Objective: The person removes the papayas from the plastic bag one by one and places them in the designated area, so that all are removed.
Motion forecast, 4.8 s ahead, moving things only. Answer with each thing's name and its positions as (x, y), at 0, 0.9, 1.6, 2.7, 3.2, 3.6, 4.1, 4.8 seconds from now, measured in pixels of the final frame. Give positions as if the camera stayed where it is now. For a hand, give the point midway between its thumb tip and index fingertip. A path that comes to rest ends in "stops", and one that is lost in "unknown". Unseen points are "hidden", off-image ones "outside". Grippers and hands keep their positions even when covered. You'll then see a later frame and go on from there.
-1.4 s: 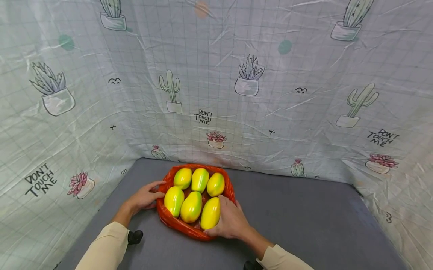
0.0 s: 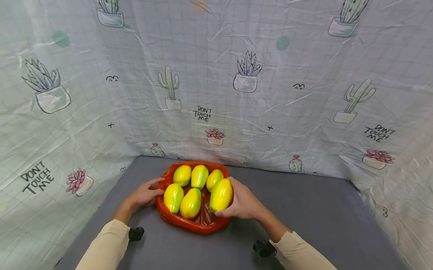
yellow-green papaya: (221, 195) (231, 190) (241, 187) (253, 184) (258, 184) (261, 184) (266, 184) (272, 182)
right hand: (216, 198) (227, 193) (237, 189) (250, 184) (255, 184) (258, 184) (264, 183) (271, 182)

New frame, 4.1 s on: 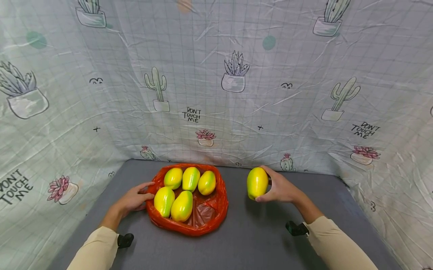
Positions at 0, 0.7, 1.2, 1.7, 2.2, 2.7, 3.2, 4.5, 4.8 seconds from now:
yellow-green papaya: (257, 184) (263, 182) (268, 181) (274, 182) (280, 182) (285, 182) (290, 182) (294, 184) (295, 185)
right hand: (255, 183) (262, 182) (267, 180) (273, 180) (280, 180) (285, 181) (289, 181) (293, 183) (294, 183)

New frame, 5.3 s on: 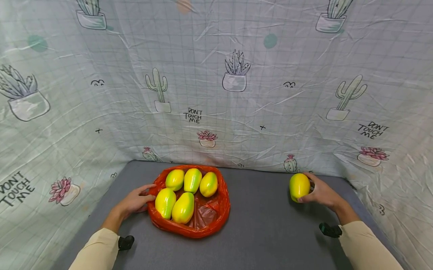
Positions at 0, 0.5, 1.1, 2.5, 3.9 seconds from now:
right hand: (300, 186) (299, 188) (299, 189) (300, 186) (278, 180)

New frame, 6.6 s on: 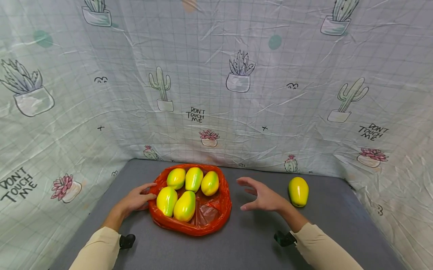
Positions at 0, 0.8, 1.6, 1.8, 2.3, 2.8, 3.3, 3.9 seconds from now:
right hand: (238, 193) (225, 195) (210, 199) (204, 202) (193, 204) (188, 203) (184, 205) (184, 208)

